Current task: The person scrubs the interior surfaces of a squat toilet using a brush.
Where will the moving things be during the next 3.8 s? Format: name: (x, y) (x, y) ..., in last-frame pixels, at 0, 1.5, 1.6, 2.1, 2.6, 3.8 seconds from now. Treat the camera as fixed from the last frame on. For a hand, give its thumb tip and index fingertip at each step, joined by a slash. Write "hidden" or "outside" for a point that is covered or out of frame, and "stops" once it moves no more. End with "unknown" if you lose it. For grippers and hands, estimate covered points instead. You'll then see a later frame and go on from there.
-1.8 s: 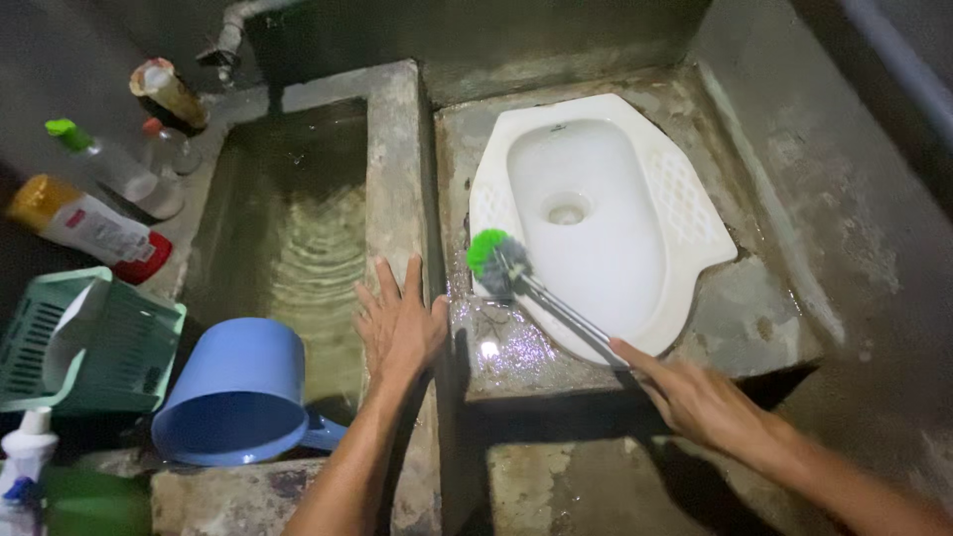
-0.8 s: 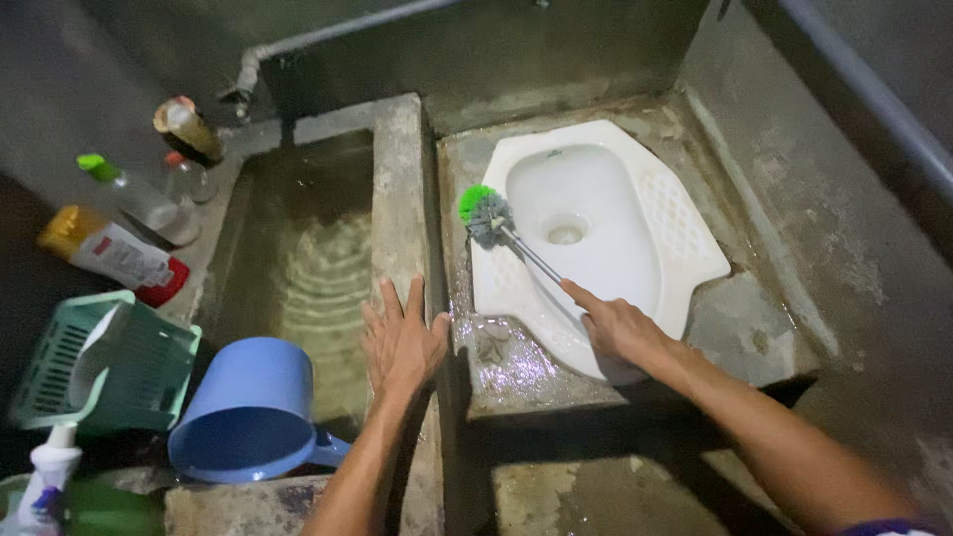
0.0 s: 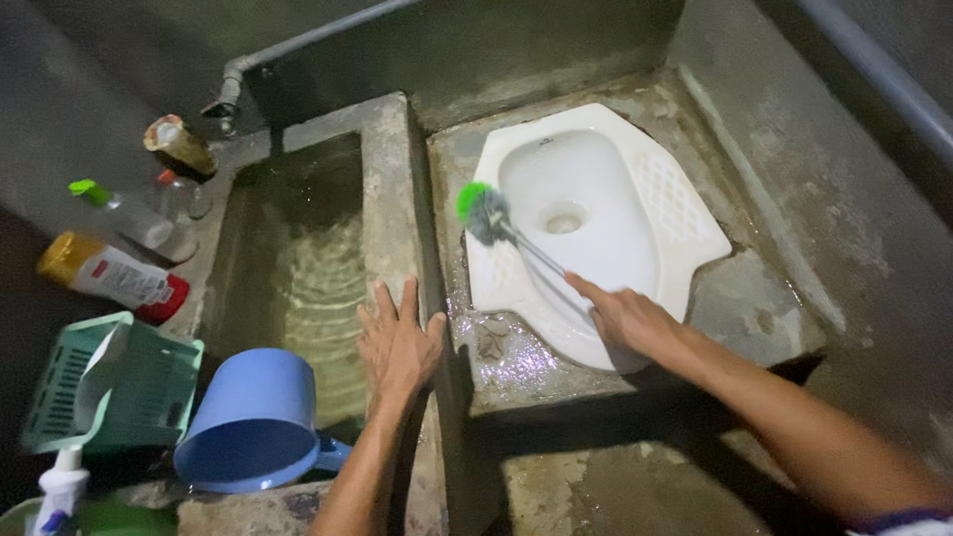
green and grey toilet brush: (536, 253) (603, 319) (590, 298) (603, 310) (590, 282) (562, 238)
right hand: (600, 320)/(572, 276) (656, 393)/(640, 351) (635, 367)/(627, 329) (666, 381)/(655, 343) (640, 343)/(632, 310) (586, 292)/(584, 260)

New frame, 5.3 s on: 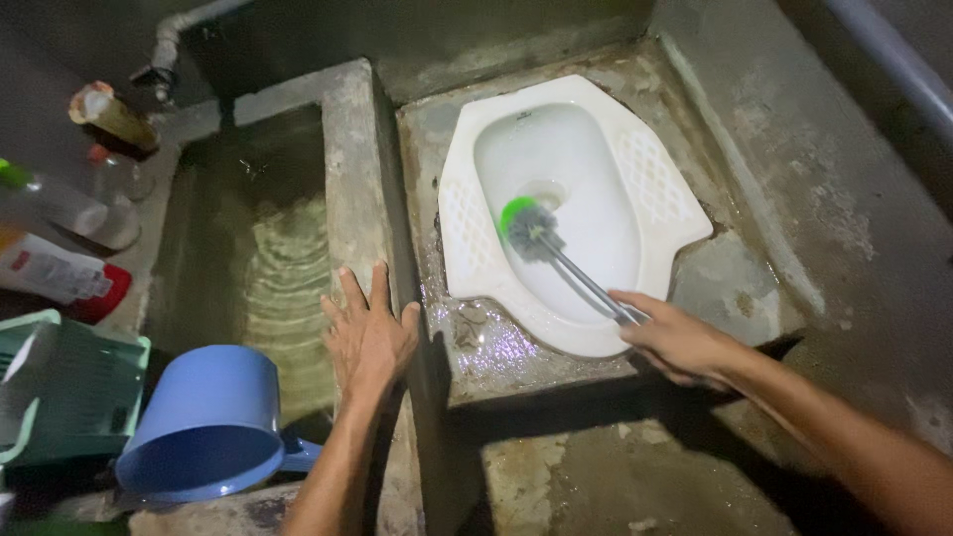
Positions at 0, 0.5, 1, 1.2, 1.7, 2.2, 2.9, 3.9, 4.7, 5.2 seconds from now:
green and grey toilet brush: (569, 270) (561, 268) (554, 254) (580, 301) (559, 266) (528, 216) (533, 209) (602, 313) (581, 272) (605, 300)
right hand: (622, 335)/(616, 299) (609, 335)/(601, 296) (580, 308)/(577, 272) (635, 379)/(620, 325) (587, 315)/(584, 280) (545, 260)/(543, 229) (549, 252)/(549, 219) (659, 387)/(643, 334) (606, 315)/(605, 283) (657, 364)/(644, 316)

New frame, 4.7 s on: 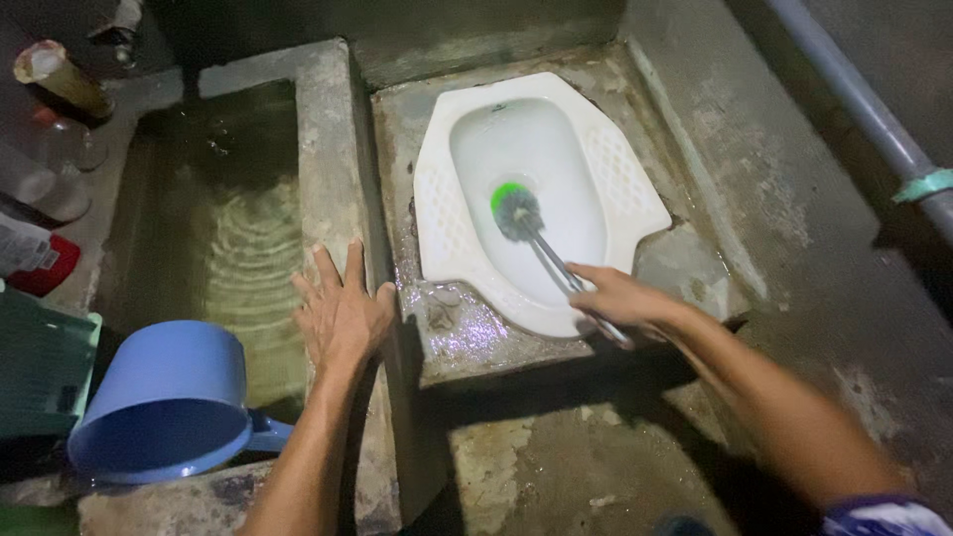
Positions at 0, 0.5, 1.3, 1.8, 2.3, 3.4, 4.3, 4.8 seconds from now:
green and grey toilet brush: (551, 259) (573, 288) (552, 251) (572, 288) (596, 313) (569, 278) (591, 290) (604, 316)
right hand: (573, 300)/(572, 271) (619, 347)/(608, 304) (573, 299)/(566, 266) (607, 347)/(596, 299) (649, 381)/(626, 325) (605, 336)/(589, 291) (640, 352)/(612, 304) (666, 391)/(638, 334)

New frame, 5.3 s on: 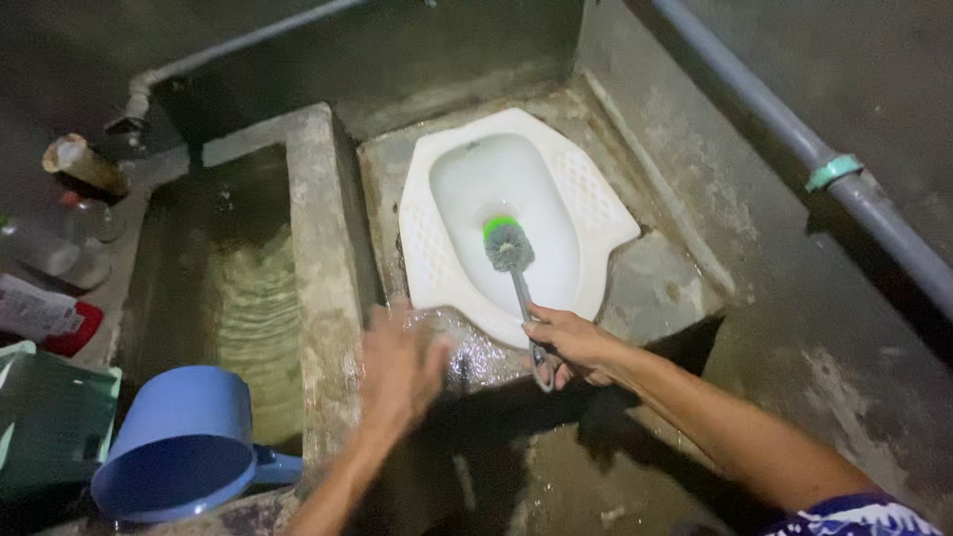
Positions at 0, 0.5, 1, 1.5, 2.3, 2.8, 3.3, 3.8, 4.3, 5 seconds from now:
green and grey toilet brush: (521, 290) (506, 308) (503, 318) (513, 277) (502, 311) (523, 271) (526, 271) (518, 318) (528, 308) (523, 308)
left hand: (444, 343)/(430, 319) (495, 379)/(490, 355) (456, 393)/(461, 350) (492, 315)/(492, 333) (461, 387)/(457, 354) (511, 330)/(500, 306) (513, 335)/(503, 308) (478, 400)/(477, 369) (493, 398)/(487, 369) (491, 380)/(482, 354)
right hand: (532, 328)/(534, 306) (557, 322)/(547, 302) (608, 280)/(612, 255) (609, 279)/(612, 254) (611, 276)/(618, 254) stops

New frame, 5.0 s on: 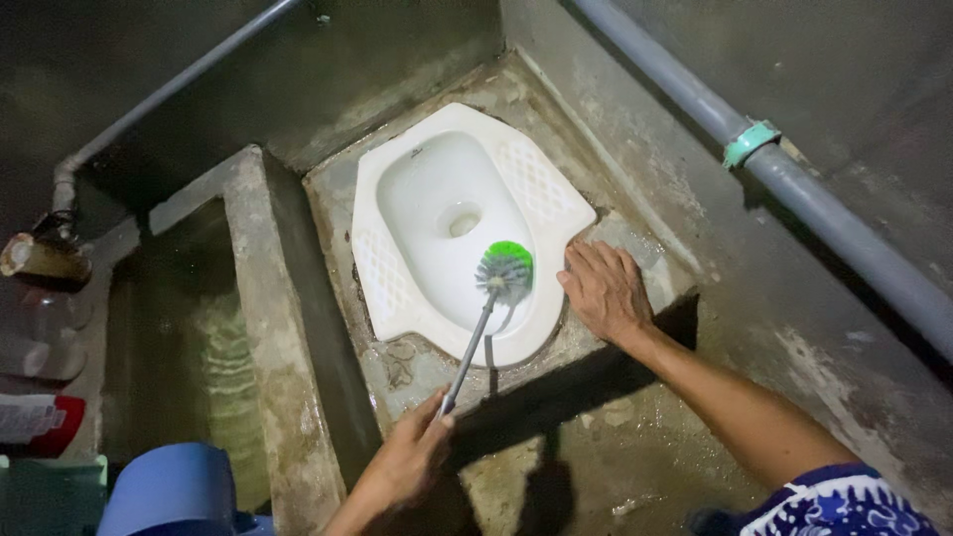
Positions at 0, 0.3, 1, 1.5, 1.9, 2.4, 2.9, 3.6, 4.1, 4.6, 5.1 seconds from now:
green and grey toilet brush: (479, 328) (475, 255) (415, 232) (433, 214) (438, 214) (437, 225) (484, 293) (482, 282) (486, 275) (480, 252) (481, 280)
left hand: (452, 412)/(446, 382) (476, 316)/(463, 294) (432, 272)/(434, 263) (445, 259)/(430, 244) (448, 256)/(435, 241) (452, 262)/(441, 247) (475, 370)/(466, 341) (475, 358)/(467, 331) (483, 356)/(476, 326) (485, 313)/(472, 287) (475, 356)/(464, 326)

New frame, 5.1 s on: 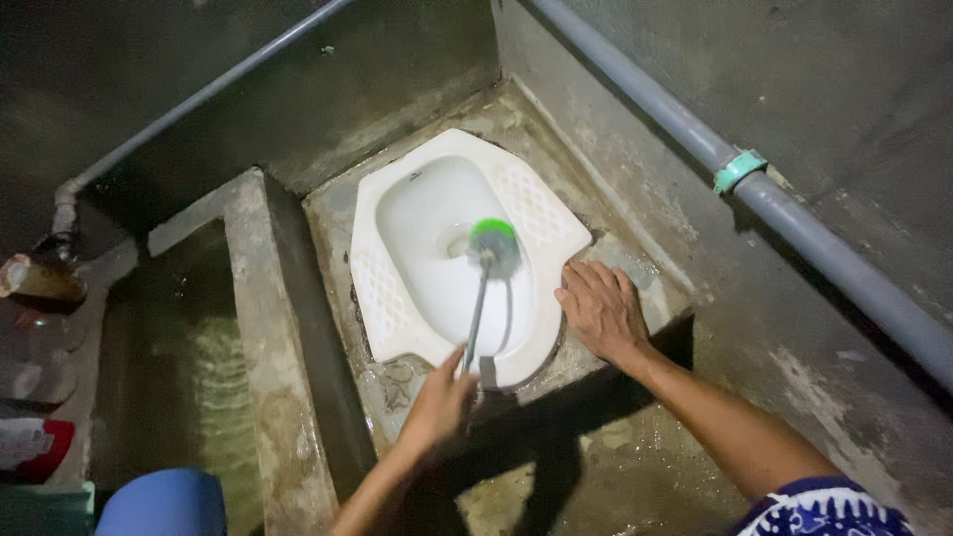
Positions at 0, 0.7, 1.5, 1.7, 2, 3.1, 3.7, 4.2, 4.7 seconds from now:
green and grey toilet brush: (479, 301) (467, 273) (475, 282) (474, 310) (473, 344) (476, 318) (473, 302) (471, 293) (469, 326)
left hand: (474, 377)/(463, 347) (470, 322)/(457, 302) (480, 340)/(466, 311) (470, 387)/(458, 352) (450, 431)/(441, 398) (456, 402)/(453, 368) (467, 374)/(460, 339) (460, 368)/(454, 335) (426, 413)/(430, 379)

